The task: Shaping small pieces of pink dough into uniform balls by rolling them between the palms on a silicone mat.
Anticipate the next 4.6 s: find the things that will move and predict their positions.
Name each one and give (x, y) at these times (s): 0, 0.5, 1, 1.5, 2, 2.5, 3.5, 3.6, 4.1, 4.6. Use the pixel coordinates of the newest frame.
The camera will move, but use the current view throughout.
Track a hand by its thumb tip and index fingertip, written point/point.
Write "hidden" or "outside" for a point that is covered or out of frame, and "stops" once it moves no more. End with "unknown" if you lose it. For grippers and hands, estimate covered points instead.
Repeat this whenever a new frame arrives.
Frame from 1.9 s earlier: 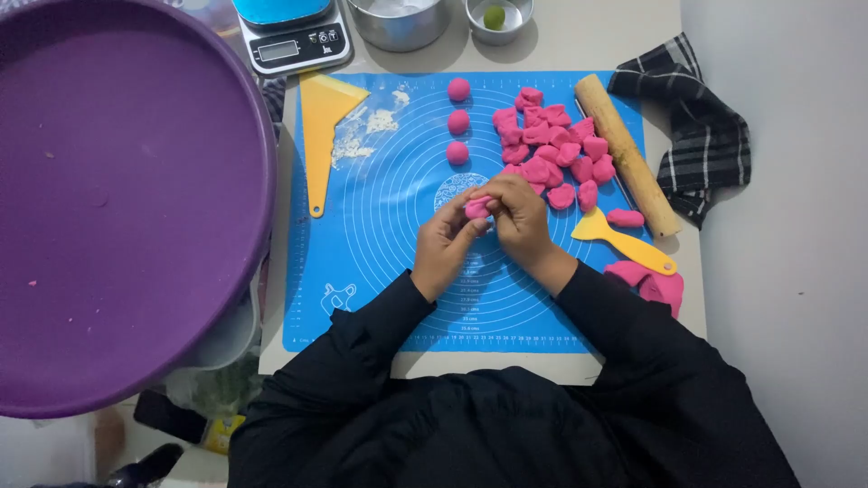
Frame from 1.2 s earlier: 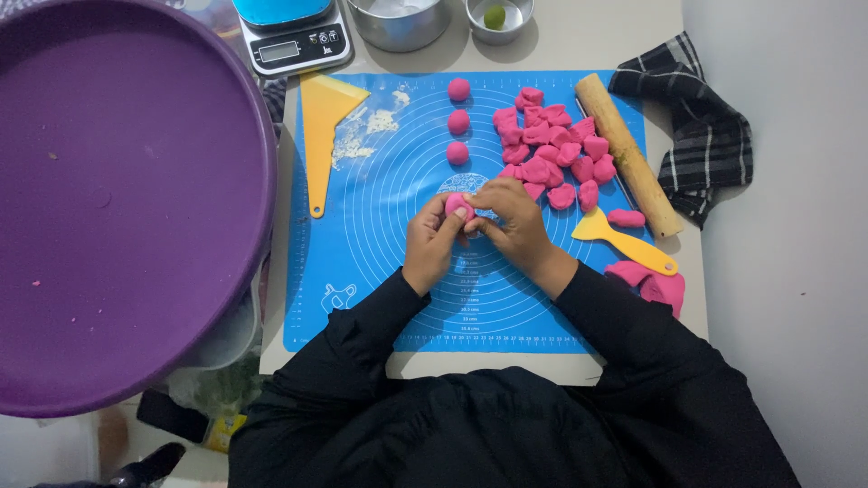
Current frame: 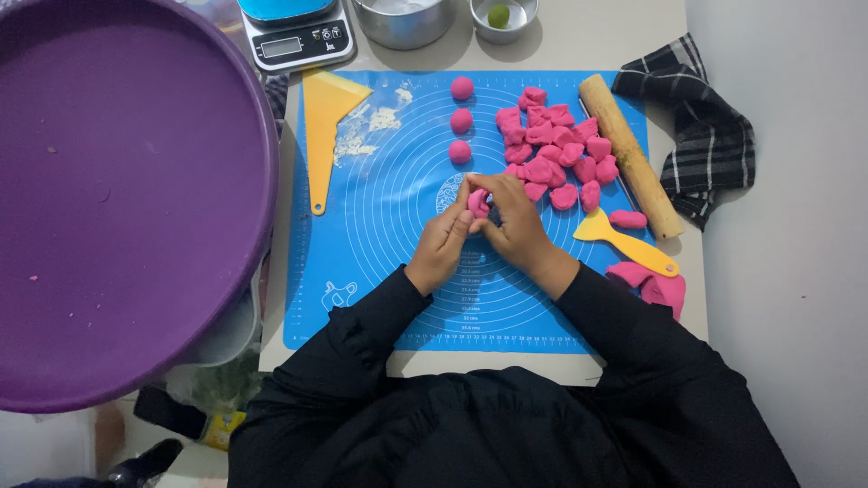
left hand: (465, 211)/(468, 173) (474, 220)/(474, 182) (462, 201)/(469, 187) (480, 213)/(478, 200) (481, 217)/(466, 174) (479, 209)/(486, 195) (480, 215)/(483, 183) (480, 215)/(479, 183) (475, 220)/(476, 183) (484, 220)/(478, 188)
right hand: (467, 231)/(469, 177) (479, 205)/(477, 189) (469, 211)/(471, 183) (478, 199)/(475, 198) (468, 210)/(470, 200) (463, 215)/(472, 200) (480, 200)/(485, 191) (477, 207)/(475, 189) (476, 204)/(475, 192) (483, 200)/(478, 204)

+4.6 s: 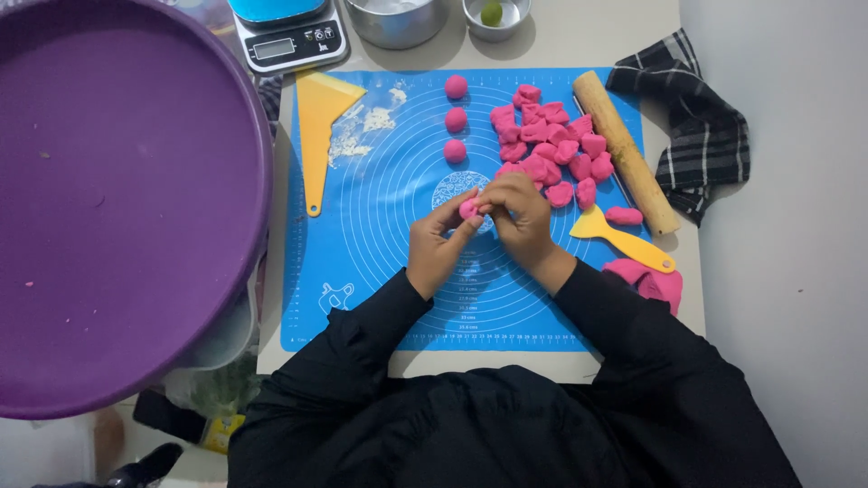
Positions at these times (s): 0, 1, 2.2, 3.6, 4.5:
pink dough ball: (471, 209) (457, 196) (472, 206) (468, 207) (459, 206)
left hand: (481, 219)/(475, 186) (460, 201)/(459, 175) (469, 212)/(469, 178) (461, 203)/(476, 189) (462, 203)/(474, 189)
right hand: (479, 199)/(475, 203) (462, 209)/(466, 195) (475, 221)/(462, 182) (461, 220)/(468, 206) (454, 225)/(457, 190)

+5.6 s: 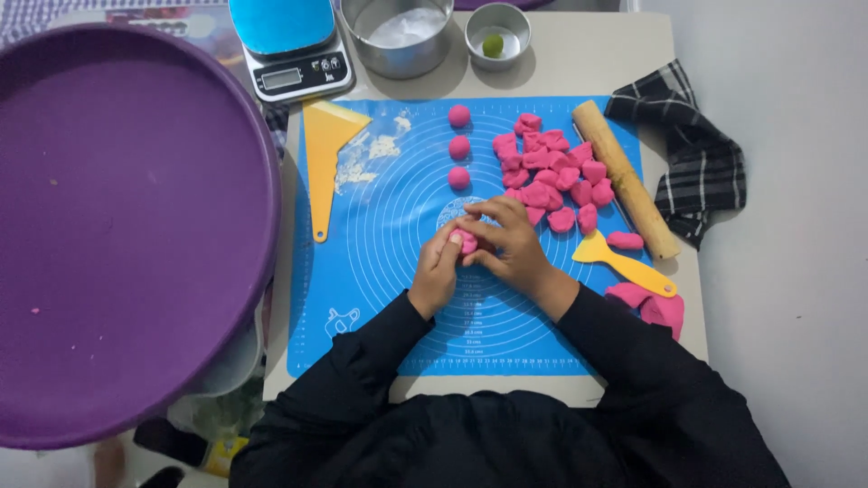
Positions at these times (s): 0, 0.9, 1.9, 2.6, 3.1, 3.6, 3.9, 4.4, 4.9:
pink dough ball: (464, 241) (461, 245) (467, 233) (470, 227) (464, 226) (470, 227) (469, 231) (486, 268) hidden
left hand: (461, 232)/(475, 213) (462, 227)/(472, 250) (468, 232)/(483, 230) (460, 221)/(473, 207) (469, 226)/(467, 207) (472, 226)/(474, 214) (467, 228)/(480, 229) (416, 208)/(438, 189) (393, 209)/(422, 188)
right hand: (458, 263)/(458, 221) (456, 260)/(454, 222) (470, 248)/(461, 215) (476, 236)/(470, 199) (467, 249)/(461, 205) (468, 247)/(462, 202) (463, 257)/(460, 206) (479, 277)/(473, 244) (432, 295)/(429, 234)

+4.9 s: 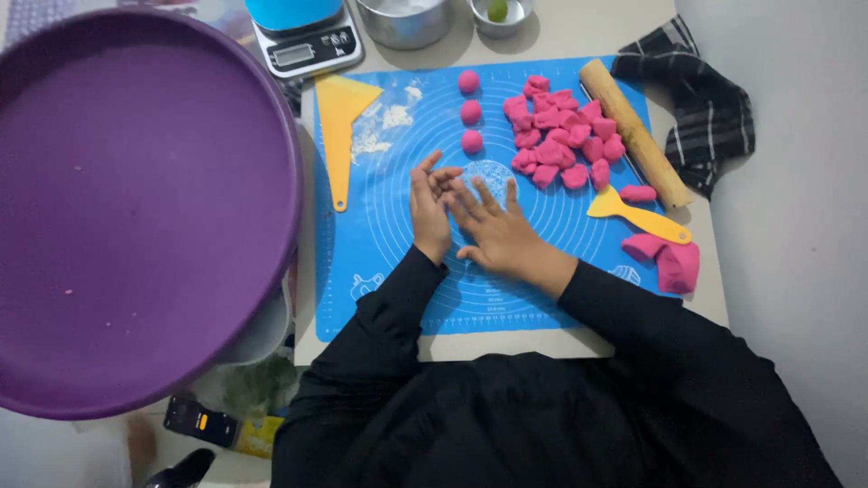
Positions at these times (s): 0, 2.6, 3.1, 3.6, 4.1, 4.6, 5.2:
right hand: (452, 256)/(447, 197) (451, 271)/(449, 203) (438, 299)/(424, 231) (469, 320)/(463, 253) (488, 247)/(495, 184) (450, 253)/(449, 189) (448, 330)/(436, 247)

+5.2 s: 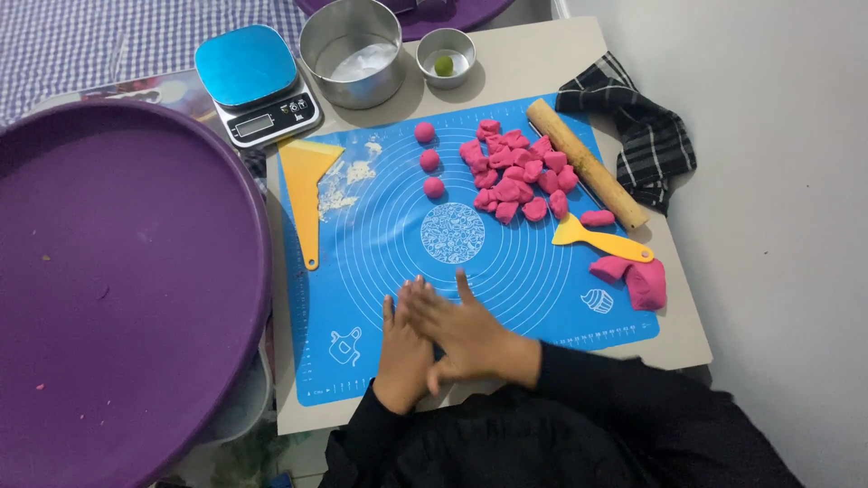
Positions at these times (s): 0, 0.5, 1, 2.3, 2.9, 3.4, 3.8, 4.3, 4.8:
pink dough ball: hidden hidden hidden (470, 326) (488, 306) (493, 306) (433, 189) (393, 135) (394, 133)
left hand: (458, 343)/(437, 288) (469, 345)/(434, 286) (471, 345)/(437, 291) (445, 329)/(432, 285) (458, 332)/(432, 286) stops
right hand: (423, 385)/(402, 302) (454, 349)/(447, 276) (410, 293)/(401, 236) (440, 408)/(411, 330) (465, 321)/(464, 259) (487, 318)/(484, 299) (434, 207)/(426, 181) (396, 135)/(382, 129) (462, 78)/(454, 57)

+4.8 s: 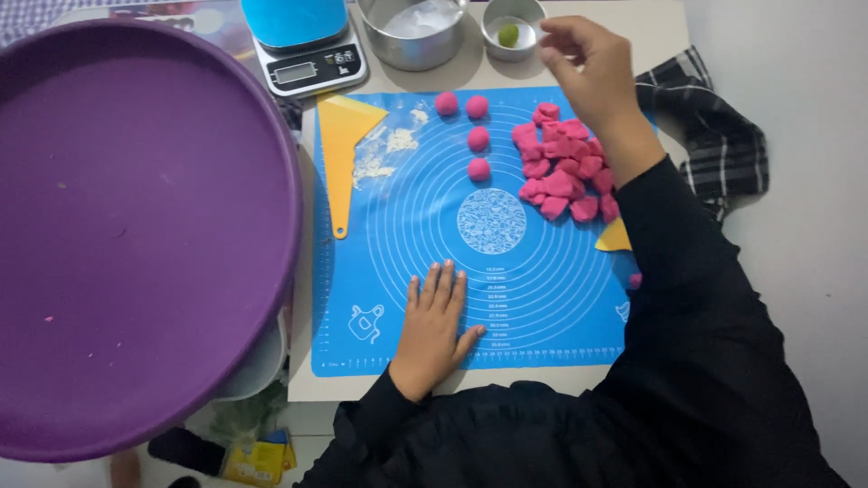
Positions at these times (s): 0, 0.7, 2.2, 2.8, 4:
pink dough piece: (545, 114) (541, 107) (425, 220) (424, 231) (489, 225)
left hand: (484, 325)/(465, 272) (486, 325)/(466, 272) (434, 216)/(446, 210) (431, 234)/(442, 228) (493, 229)/(499, 206)
right hand: (541, 54)/(536, 28) (541, 114)/(540, 100) (441, 125)/(440, 112) (439, 257)/(428, 220) (485, 226)/(477, 220)

